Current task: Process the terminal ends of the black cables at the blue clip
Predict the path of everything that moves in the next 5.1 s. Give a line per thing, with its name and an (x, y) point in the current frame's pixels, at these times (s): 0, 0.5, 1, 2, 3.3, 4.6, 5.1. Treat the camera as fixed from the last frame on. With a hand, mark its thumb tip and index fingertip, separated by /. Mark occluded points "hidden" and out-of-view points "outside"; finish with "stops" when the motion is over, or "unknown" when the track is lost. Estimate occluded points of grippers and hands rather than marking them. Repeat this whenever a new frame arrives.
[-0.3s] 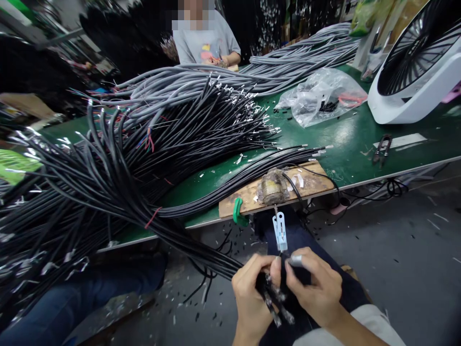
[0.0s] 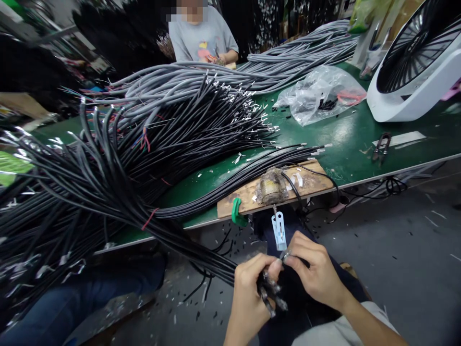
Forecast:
left hand: (277, 262)/(279, 276) (286, 271)/(277, 283) (283, 253)/(281, 263) (277, 286)/(280, 281) (277, 265)/(279, 271) (273, 266)/(272, 284) (291, 280)/(286, 285)
right hand: (285, 255)/(287, 272) (284, 217)/(284, 235) (284, 211)/(272, 237) (280, 279)/(283, 279) (284, 250)/(286, 261) (275, 263)/(273, 265) (285, 267)/(298, 285)

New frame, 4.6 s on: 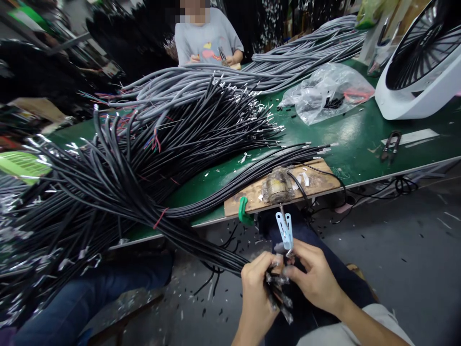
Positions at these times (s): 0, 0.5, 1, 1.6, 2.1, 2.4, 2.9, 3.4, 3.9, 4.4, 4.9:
left hand: (280, 265)/(278, 283) (298, 278)/(293, 283) (290, 258)/(286, 264) (295, 270)/(293, 276) (291, 277)/(294, 273) (286, 269)/(291, 269) (283, 266)/(289, 279) (282, 266)/(280, 297) (284, 262)/(286, 277) (289, 263)/(286, 278) (295, 284)/(290, 302)
right hand: (282, 261)/(280, 264) (293, 266)/(305, 284) (288, 210)/(274, 226) (310, 230)/(306, 238) (293, 269)/(293, 275) (297, 256)/(298, 270) (295, 250)/(292, 259) (294, 277)/(292, 269) (296, 259)/(294, 264) (299, 254)/(297, 260) (303, 290)/(302, 303)

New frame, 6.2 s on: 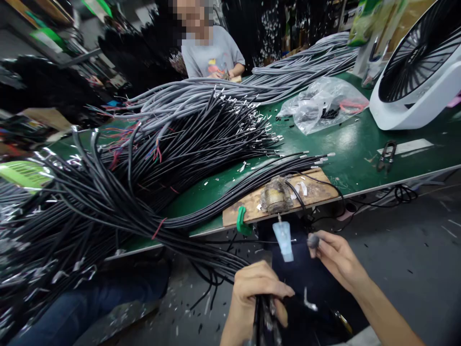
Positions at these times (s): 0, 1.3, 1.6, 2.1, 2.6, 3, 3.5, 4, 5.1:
left hand: (293, 307)/(295, 297) (289, 279)/(294, 278) (288, 275)/(288, 286) (283, 278)/(292, 288) (287, 276)/(289, 288) (287, 276)/(290, 282) (290, 296)/(285, 305) (291, 277)/(280, 291) (286, 274)/(289, 278)
right hand: (317, 243)/(308, 244) (295, 263)/(299, 277) (297, 263)/(297, 278) (291, 275)/(292, 252) (295, 263)/(303, 244) (296, 264)/(294, 262) (300, 282)/(299, 303) (287, 223)/(275, 245) (299, 268)/(297, 283)

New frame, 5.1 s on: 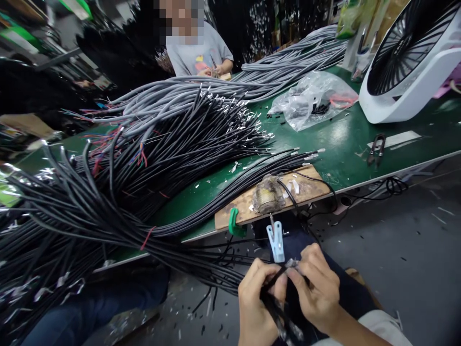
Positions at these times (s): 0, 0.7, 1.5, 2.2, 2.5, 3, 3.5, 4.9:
left hand: (281, 274)/(283, 277) (271, 275)/(274, 309) (286, 286)/(283, 293) (280, 269)/(278, 279) (281, 279)/(285, 282) (280, 280)/(283, 283) (290, 286)/(292, 294) (276, 272)/(277, 293)
right hand: (293, 267)/(292, 283) (286, 279)/(278, 266) (285, 272)/(287, 273) (281, 225)/(268, 242) (305, 244)/(302, 244) (290, 269)/(290, 287) (286, 258)/(300, 276) (284, 270)/(279, 270)

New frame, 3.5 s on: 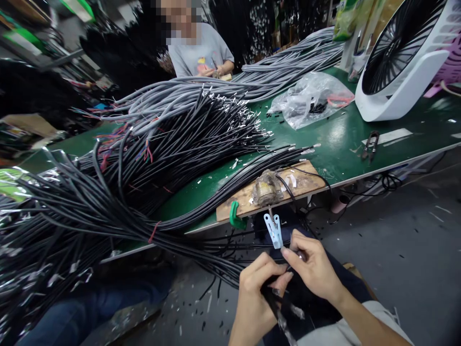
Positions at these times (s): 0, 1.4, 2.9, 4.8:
black cable bundle with red band: (154, 232) (154, 232) (156, 227) (176, 186)
left hand: (287, 271)/(289, 279) (273, 258)/(275, 279) (276, 272)/(280, 274) unknown
right hand: (283, 246)/(296, 263) (282, 256)/(276, 257) (298, 226)/(290, 235) (177, 232)/(190, 240)

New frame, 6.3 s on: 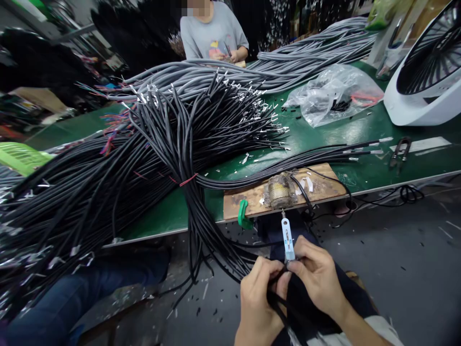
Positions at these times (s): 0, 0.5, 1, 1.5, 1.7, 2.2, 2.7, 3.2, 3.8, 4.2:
left hand: (282, 274)/(286, 277) (278, 273)/(283, 292) (276, 268)/(284, 290) (294, 280)/(285, 292) (290, 280)/(281, 290) (290, 268)/(290, 279) (295, 289)/(303, 289) (286, 277)/(293, 287) (278, 268)/(280, 301) (292, 281)/(290, 290)
right hand: (288, 260)/(293, 273) (294, 263)/(291, 250) (286, 270)/(286, 269) (286, 242)/(296, 259) (286, 222)/(279, 239) (306, 223)/(290, 236) (303, 279)/(302, 290) (299, 268)/(293, 269) (284, 264)/(297, 263) (300, 277)/(303, 264)

